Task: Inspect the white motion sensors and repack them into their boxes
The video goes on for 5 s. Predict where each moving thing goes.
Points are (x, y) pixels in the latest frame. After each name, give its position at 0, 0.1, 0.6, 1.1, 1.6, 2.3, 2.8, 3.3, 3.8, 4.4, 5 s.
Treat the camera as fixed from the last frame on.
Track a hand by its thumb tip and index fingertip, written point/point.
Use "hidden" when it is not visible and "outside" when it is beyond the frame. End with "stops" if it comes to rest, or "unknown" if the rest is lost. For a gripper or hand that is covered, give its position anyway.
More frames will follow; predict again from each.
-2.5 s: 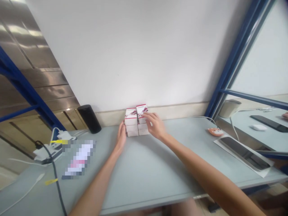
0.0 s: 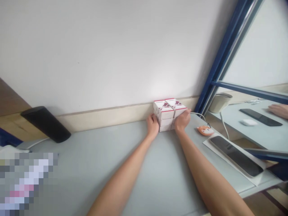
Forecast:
white and red sensor box: (163, 109) (163, 110) (160, 108) (145, 107) (124, 133) (131, 139) (137, 144) (138, 144) (136, 143) (132, 144) (123, 138)
left hand: (155, 118)/(155, 115) (155, 123)/(155, 118) (126, 141)/(130, 138) (129, 141)/(131, 135) (129, 144)/(126, 135) (134, 150)/(130, 138) (137, 157)/(136, 142) (135, 160)/(122, 139) (131, 154)/(130, 142) (130, 154)/(118, 148) (119, 143)/(118, 141)
right hand: (190, 110)/(183, 110) (190, 110)/(189, 108) (159, 116)/(155, 108) (147, 119)/(145, 115) (128, 136)/(126, 129) (131, 134)/(131, 135) (133, 132)/(141, 139) (134, 129)/(145, 137) (140, 130)/(145, 138) (137, 135)/(132, 134) (129, 140)/(126, 133)

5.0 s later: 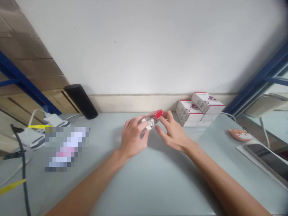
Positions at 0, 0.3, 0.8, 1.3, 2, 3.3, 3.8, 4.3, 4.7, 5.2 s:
white and red sensor box: (148, 124) (149, 120) (140, 117) (140, 117) (151, 121) (151, 122) (146, 120) (144, 118) (144, 119) (151, 121)
white mounting bracket base: hidden hidden (166, 125) (169, 130) hidden hidden (172, 133) stops
small white swivel mount piece: hidden hidden hidden hidden hidden (156, 123) (171, 127) stops
left hand: (147, 128)/(149, 125) (143, 127)/(148, 124) (138, 122)/(140, 115) (138, 122)/(137, 114) (144, 127)/(150, 123) (146, 127)/(150, 122) (144, 125)/(144, 118) (143, 124)/(143, 115) (143, 124)/(143, 116) (145, 129)/(151, 124)
right hand: (158, 127)/(153, 119) (155, 127)/(154, 120) (167, 120)/(167, 120) (170, 121)/(166, 121) (160, 124)/(156, 122) (157, 126)/(156, 122) (177, 121)/(179, 128) (161, 127)/(159, 123) (174, 125)/(169, 127) (156, 123)/(155, 128)

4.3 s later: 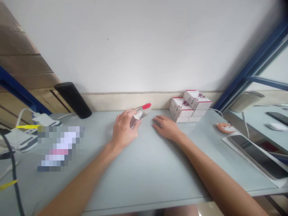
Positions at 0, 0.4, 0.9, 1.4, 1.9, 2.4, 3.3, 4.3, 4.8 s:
white and red sensor box: (139, 115) (138, 116) (145, 117) (150, 125) (150, 117) (139, 120) (126, 122) stops
white motion sensor: hidden hidden hidden hidden (158, 114) (175, 106) (156, 130) (149, 133) (156, 137)
clear plastic bag: hidden hidden hidden hidden hidden (171, 107) (155, 132) (167, 107) (158, 118)
left hand: (138, 121)/(137, 113) (138, 121)/(137, 113) (140, 126)/(146, 121) (146, 128)/(153, 118) (149, 126)/(149, 109) (136, 117)/(131, 105) (156, 129)/(154, 125) (153, 134)/(155, 129) (153, 129)/(164, 134)
right hand: (155, 124)/(153, 120) (168, 122)/(163, 123) (150, 120)/(150, 124) (154, 120)/(152, 122) (161, 109)/(161, 113) (189, 97)/(185, 101) (160, 111)/(160, 111) (179, 102)/(179, 101) (168, 109)/(165, 108)

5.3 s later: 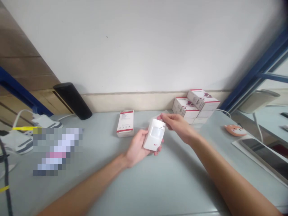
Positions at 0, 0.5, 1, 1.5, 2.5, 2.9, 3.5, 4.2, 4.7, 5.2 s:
white motion sensor: (154, 135) (165, 147) (156, 146) (153, 139) (156, 143) (156, 143) (154, 143) (137, 124) (142, 133) (142, 133)
left hand: (149, 131)/(161, 134) (158, 141)/(171, 143) (151, 138)/(163, 148) (147, 134)/(160, 139) (149, 137)/(160, 143) (150, 137)/(160, 142) (149, 129)/(160, 141) (133, 117)/(142, 118) (139, 128)/(145, 129) (140, 127)/(146, 128)
right hand: (160, 114)/(158, 122) (212, 88)/(206, 95) (235, 91)/(228, 93) (209, 95)/(204, 99) (195, 102)/(210, 85) (196, 104)/(207, 87) (191, 102)/(196, 92) (162, 124)/(157, 118) (168, 120)/(162, 119) (167, 118)/(164, 117)

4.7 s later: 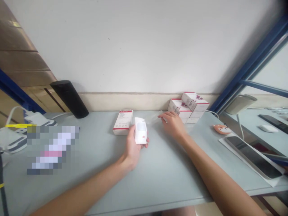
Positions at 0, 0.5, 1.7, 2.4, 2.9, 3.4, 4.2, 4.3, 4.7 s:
white motion sensor: (141, 131) (141, 131) (147, 131) (144, 128) (149, 126) (151, 124) (151, 126) stops
clear plastic bag: (155, 119) (156, 119) (158, 112) (149, 115) (151, 108) (154, 116) (152, 123) stops
left hand: (138, 126)/(144, 127) (138, 126)/(144, 127) (144, 121)/(150, 122) (141, 118)/(146, 120) (149, 124)/(148, 122) (148, 127)/(149, 121) (153, 136)/(149, 125) (153, 134)/(149, 125) (152, 134)/(148, 126)
right hand: (165, 119)/(159, 118) (163, 117)/(161, 117) (169, 112)/(165, 111) (153, 118)/(150, 126) (154, 125)/(152, 122) (154, 132)/(153, 125) (153, 137)/(151, 133) (152, 137)/(150, 134) (152, 138)/(146, 132)

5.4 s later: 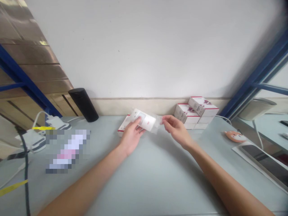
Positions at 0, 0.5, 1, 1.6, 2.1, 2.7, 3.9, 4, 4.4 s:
white and red sensor box: (124, 125) (124, 125) (124, 125) (124, 125) (124, 125) (124, 125) (124, 125) (134, 123) (143, 125)
white motion sensor: (144, 120) (146, 121) (146, 121) (156, 123) (154, 127) (157, 122) (151, 129) (152, 125) (162, 117)
clear plastic bag: (146, 121) (148, 122) (148, 121) (155, 123) (154, 127) (157, 122) (150, 128) (152, 123) (162, 116)
left hand: (141, 117)/(142, 116) (143, 119)/(143, 116) (146, 120)/(145, 117) (153, 132)/(146, 118) (152, 130)/(149, 125) (148, 126)/(154, 127) (141, 118)/(148, 124) (141, 118)/(141, 116) (140, 136)/(145, 122)
right hand: (163, 120)/(162, 120) (163, 119)/(160, 121) (158, 124)/(160, 126) (168, 124)/(168, 123) (165, 123)/(168, 127) (165, 124)/(167, 126) (153, 146)/(152, 118) (154, 140)/(155, 116) (158, 128)/(165, 119)

